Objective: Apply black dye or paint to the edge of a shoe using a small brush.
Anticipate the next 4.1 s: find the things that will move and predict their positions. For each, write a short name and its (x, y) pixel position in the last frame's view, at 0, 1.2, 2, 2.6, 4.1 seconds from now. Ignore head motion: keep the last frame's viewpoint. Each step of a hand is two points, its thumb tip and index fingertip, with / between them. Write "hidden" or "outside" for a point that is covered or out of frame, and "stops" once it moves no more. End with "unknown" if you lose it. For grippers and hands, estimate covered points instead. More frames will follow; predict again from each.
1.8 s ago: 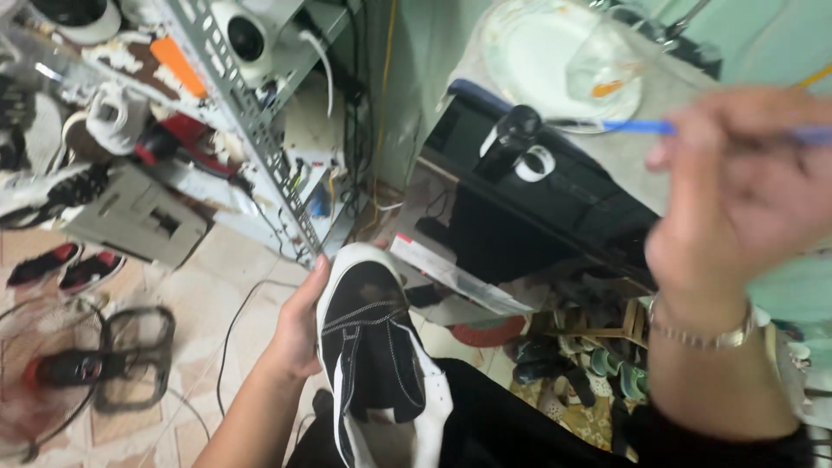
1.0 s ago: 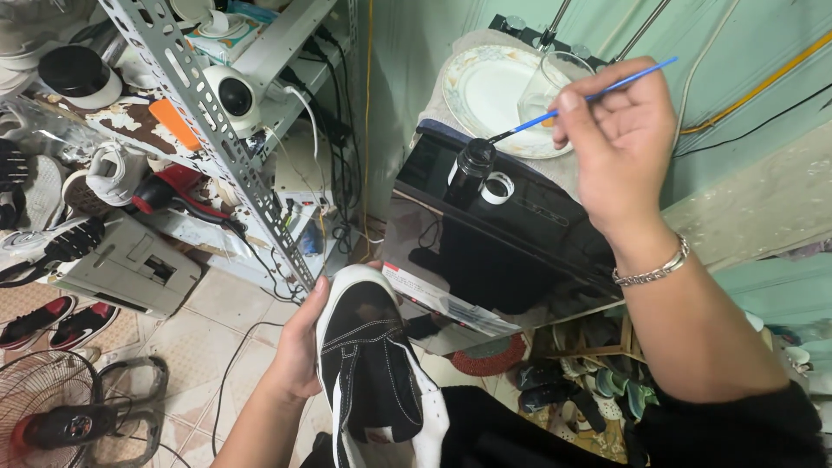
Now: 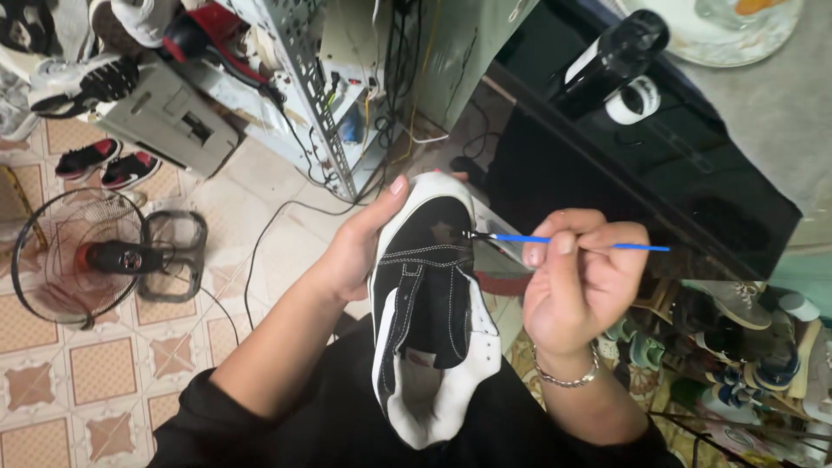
black and white sneaker: (432, 306) (430, 306) (431, 306) (430, 306) (328, 286)
small blue paintbrush: (567, 242) (565, 248) (573, 256) (565, 257) (486, 291)
left hand: (400, 173)/(462, 179) (406, 172)/(469, 177) (403, 172)/(466, 175) (399, 172)/(462, 174) (204, 249)/(258, 206)
right hand: (565, 235)/(588, 239) (551, 238)/(579, 249) (559, 242)/(593, 250) (556, 247)/(584, 260) (482, 270)/(462, 250)

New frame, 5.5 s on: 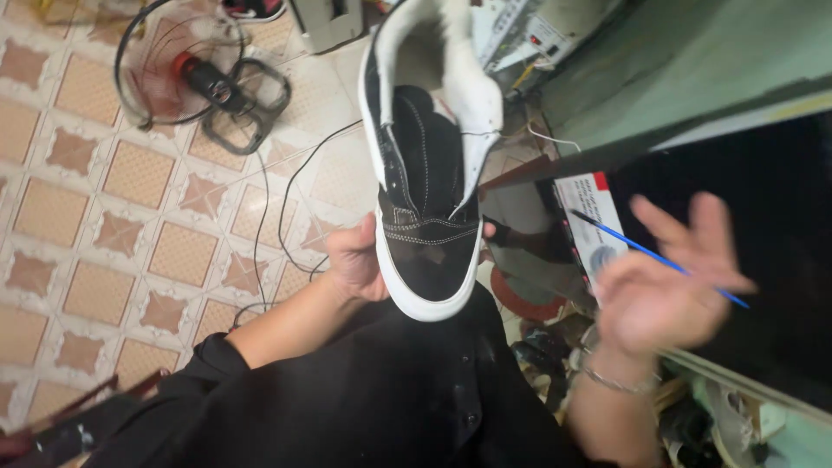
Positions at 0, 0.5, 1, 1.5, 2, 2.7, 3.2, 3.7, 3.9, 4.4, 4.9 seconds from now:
black and white sneaker: (429, 162) (439, 201) (449, 210) (445, 200) (494, 193) (477, 194) (489, 195) (497, 194) (490, 192) stops
small blue paintbrush: (658, 257) outside outside outside outside (715, 389) (707, 378) (706, 381) (705, 380) (697, 371) (695, 372)
left hand: (364, 208)/(466, 194) (415, 288)/(448, 251) (444, 314)/(466, 278) (442, 309)/(464, 266) (493, 309)/(520, 244) (485, 322)/(523, 254) (518, 326)/(546, 206) (531, 330)/(571, 210) (535, 222)/(578, 208) (543, 334)/(574, 202) (552, 305)/(570, 209)
right hand: (724, 280)/(707, 209) outside outside outside outside (713, 374)/(741, 386) (697, 360)/(737, 371) (691, 360)/(728, 371) (691, 357)/(728, 367) (684, 352)/(716, 365) (678, 352)/(718, 360)

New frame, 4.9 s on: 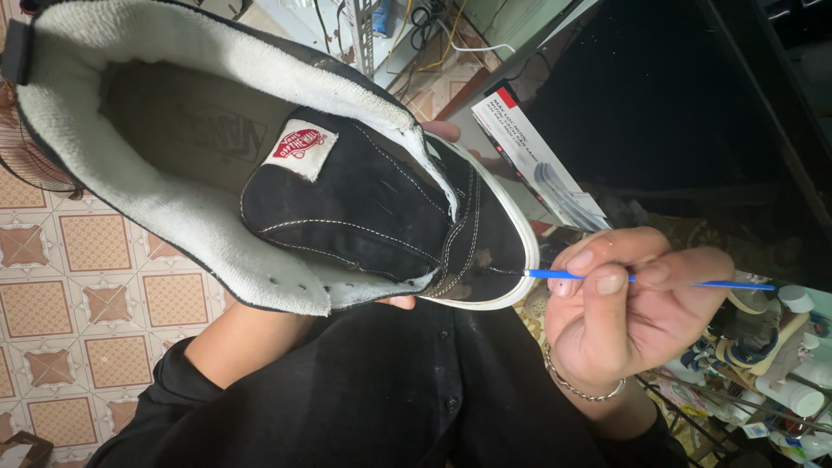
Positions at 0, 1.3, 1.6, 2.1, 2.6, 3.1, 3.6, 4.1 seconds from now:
black and white sneaker: (299, 169) (313, 173) (322, 146) (316, 151) (311, 133) (312, 140) (305, 142) (299, 139)
small blue paintbrush: (632, 278) outside outside outside outside (645, 261) (622, 252) (613, 270)
left hand: (399, 282)/(437, 135) (358, 278)/(381, 203) (346, 248)/(364, 192) (344, 253)/(367, 191) (344, 252)/(372, 186) (378, 277)/(397, 114) (390, 300)/(435, 139) (381, 291)/(436, 132)
right hand: (607, 261)/(655, 254) outside unknown

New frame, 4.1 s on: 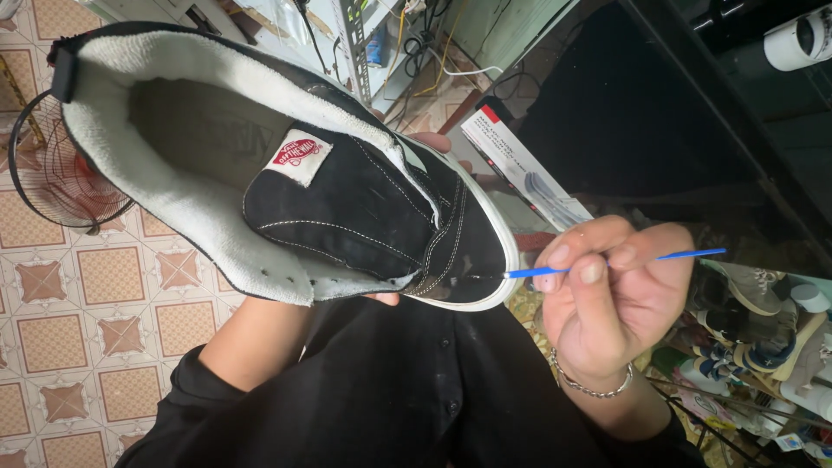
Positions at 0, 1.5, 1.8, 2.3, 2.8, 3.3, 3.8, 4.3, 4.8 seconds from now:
black and white sneaker: (299, 175) (298, 178) (312, 165) (356, 170) (332, 152) (335, 147) (344, 120) (330, 125) (327, 125)
small blue paintbrush: (601, 265) (608, 261) (794, 255) outside outside outside (602, 248) (583, 231) (578, 245)
left hand: (385, 305)/(423, 156) (379, 309)/(424, 152) (368, 285)/(385, 207) (322, 226)/(374, 194) (306, 224)/(348, 193) (327, 231)/(370, 185) (353, 252)/(383, 190) (348, 258)/(385, 180) (349, 258)/(384, 184)
right hand: (593, 252)/(628, 246) (593, 247)/(632, 249) (809, 245)/outside outside outside outside (607, 239)/(625, 244) (577, 224)/(598, 229) (573, 233)/(597, 239)

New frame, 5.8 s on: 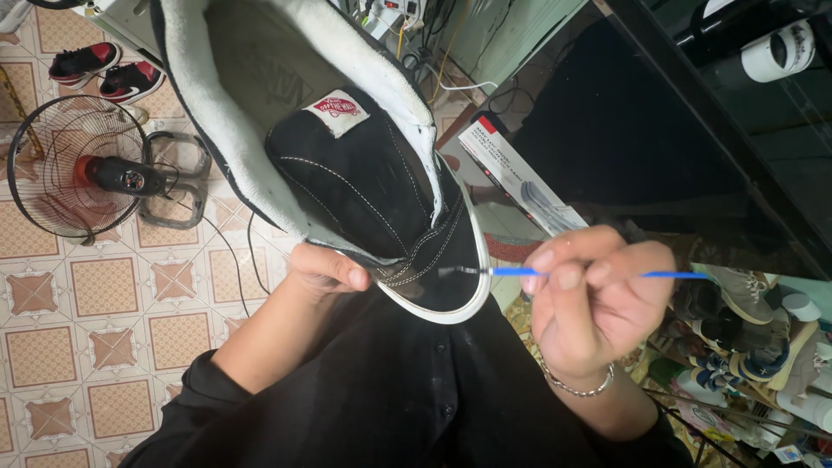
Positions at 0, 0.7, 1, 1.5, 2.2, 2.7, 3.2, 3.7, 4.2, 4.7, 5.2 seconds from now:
black and white sneaker: (338, 153) (334, 159) (334, 160) (338, 159) (342, 157) (336, 155) (316, 180) (325, 176) stops
small blue paintbrush: (582, 272) (573, 260) (574, 259) (572, 268) (579, 264) (750, 154) outside outside outside (716, 261) (582, 276)
left hand: (356, 283)/(391, 208) (365, 286)/(405, 153) (366, 287)/(399, 153) (370, 287)/(403, 153) (370, 288)/(404, 154) (308, 221)/(390, 174) (273, 240)/(382, 185) (301, 247)/(346, 209) (316, 259)/(348, 215) (355, 281)/(382, 215) (366, 295)/(404, 162)
right hand: (571, 260)/(603, 264) (558, 251)/(584, 259) (561, 247)/(588, 256) (559, 256)/(585, 262) (564, 251)/(594, 260) unknown

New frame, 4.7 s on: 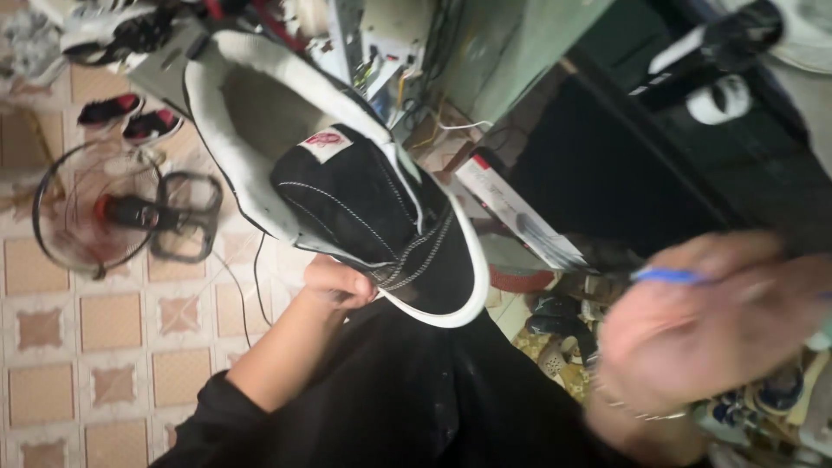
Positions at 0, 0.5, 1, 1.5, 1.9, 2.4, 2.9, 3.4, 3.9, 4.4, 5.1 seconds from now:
black and white sneaker: (341, 189) (342, 188) (348, 196) (348, 195) (341, 196) (341, 190) (341, 155) (326, 185) (320, 185) (352, 183) (347, 180)
small blue paintbrush: (702, 278) (576, 289) (578, 296) (572, 300) (572, 304) (586, 283) (807, 214) outside outside outside (587, 263)
left hand: (361, 287)/(390, 226) (373, 297)/(414, 177) (378, 305)/(403, 248) (376, 303)/(403, 244) (374, 307)/(397, 239) (368, 300)/(407, 187) (353, 246)/(371, 192) (385, 267)/(379, 199) (382, 264)/(375, 204) (412, 269)/(407, 203) (423, 271)/(412, 206)
right hand: (741, 274)/(744, 272) (563, 279)/(596, 274) (568, 280)/(601, 275) (564, 286)/(596, 277) (562, 291)/(595, 284) (574, 271)/(600, 278) outside/(819, 248) outside outside outside (580, 245)/(604, 254)

